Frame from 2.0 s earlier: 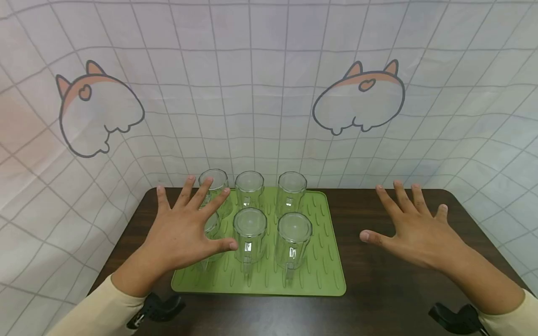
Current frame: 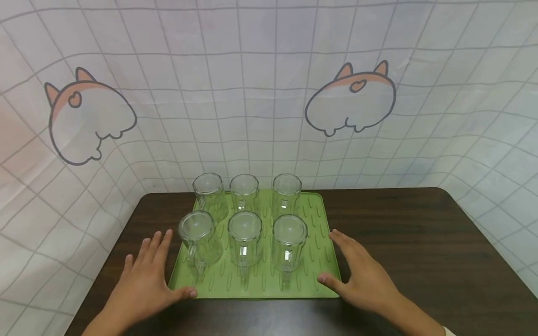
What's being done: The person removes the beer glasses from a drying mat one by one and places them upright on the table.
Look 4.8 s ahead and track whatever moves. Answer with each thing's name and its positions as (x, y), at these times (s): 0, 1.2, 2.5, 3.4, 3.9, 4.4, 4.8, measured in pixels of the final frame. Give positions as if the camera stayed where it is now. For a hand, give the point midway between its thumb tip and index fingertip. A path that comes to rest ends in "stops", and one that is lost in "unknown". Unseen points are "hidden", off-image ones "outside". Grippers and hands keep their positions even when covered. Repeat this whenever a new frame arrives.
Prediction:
clear glass beer mug: (288, 243) (288, 243) (288, 242) (303, 231) (307, 228) (316, 224) (318, 223)
left hand: (187, 255) (188, 273) (189, 273) (189, 275) (188, 278) (202, 299) (220, 284)
right hand: (321, 250) (295, 265) (283, 272) (302, 260) (311, 255) (316, 250) (320, 247)

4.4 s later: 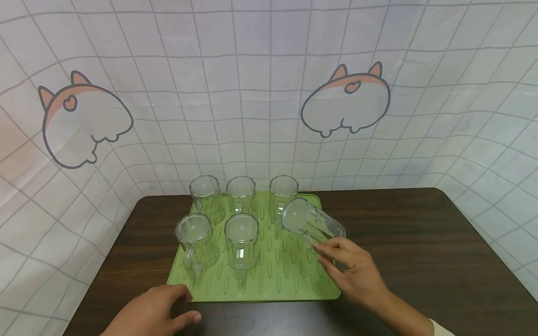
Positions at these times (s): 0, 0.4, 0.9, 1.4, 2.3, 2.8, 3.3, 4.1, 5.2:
clear glass beer mug: (313, 225) (315, 224) (317, 223) (316, 223) (313, 224) (311, 224) (307, 224) (306, 217) (303, 214)
left hand: (198, 302) (217, 286) (253, 240) (268, 225) (288, 213) (292, 214) (286, 219) (280, 222) (280, 225)
right hand: (314, 251) (317, 248) (320, 243) (321, 246) (315, 248) (313, 249) (316, 246) (331, 232) (322, 234)

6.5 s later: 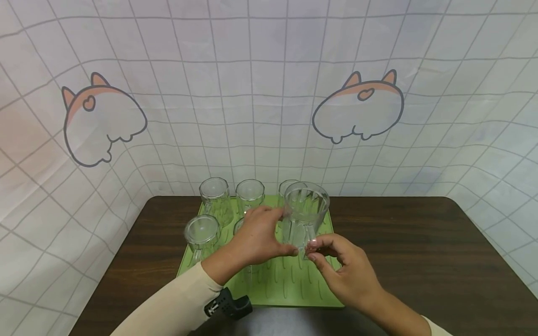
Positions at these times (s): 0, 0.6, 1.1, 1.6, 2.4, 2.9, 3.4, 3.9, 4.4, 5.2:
clear glass beer mug: (303, 215) (326, 215) (348, 213) (365, 210) (380, 206) (391, 204) (403, 203) (416, 201) (425, 205) (435, 208)
left hand: (293, 229) (280, 223) (247, 224) (210, 226) (176, 254) (191, 276) stops
right hand: (308, 249) (329, 248) (351, 244) (368, 238) (385, 232) (397, 228) (410, 223) (421, 220) (430, 220) (440, 224)

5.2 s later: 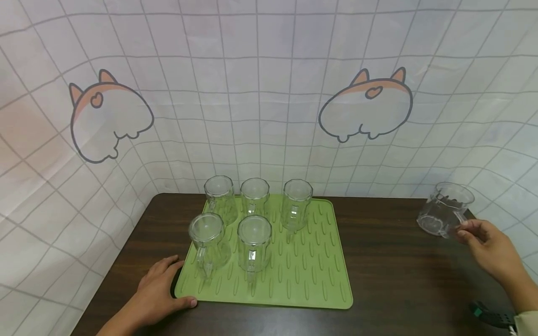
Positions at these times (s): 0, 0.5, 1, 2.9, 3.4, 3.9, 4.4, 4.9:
right hand: (449, 227) (461, 227) (440, 216) (286, 255) (267, 268) (255, 269) (247, 272) (250, 271)

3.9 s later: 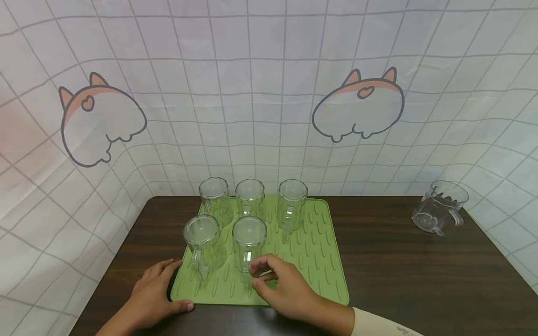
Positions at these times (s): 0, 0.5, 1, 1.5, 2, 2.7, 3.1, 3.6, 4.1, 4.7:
clear glass beer mug: (250, 245) (249, 244) (249, 244) (263, 239) (282, 233) (290, 232) (299, 230) (304, 229) stops
right hand: (251, 270) (243, 273) (246, 272) (260, 268) (277, 260) (292, 256) (298, 256) (301, 255) (304, 254) (306, 255)

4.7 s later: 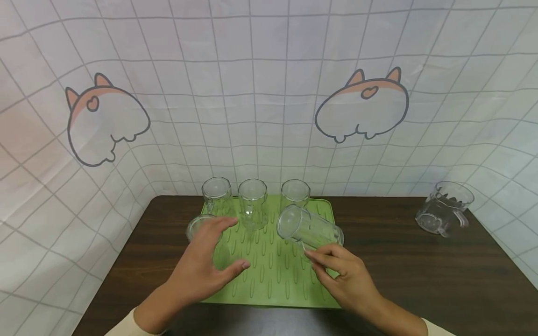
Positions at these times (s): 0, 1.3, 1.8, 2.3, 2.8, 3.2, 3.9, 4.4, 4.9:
clear glass beer mug: (309, 231) (308, 236) (306, 236) (306, 233) (306, 230) (304, 226) (303, 229) (301, 232) (298, 233)
left hand: (243, 238) (287, 223) (287, 224) (284, 226) (279, 230) (278, 234) (283, 242) (286, 245) (287, 246)
right hand: (308, 256) (306, 261) (303, 262) (307, 257) (320, 249) (326, 244) (320, 250) (311, 258) (303, 264)

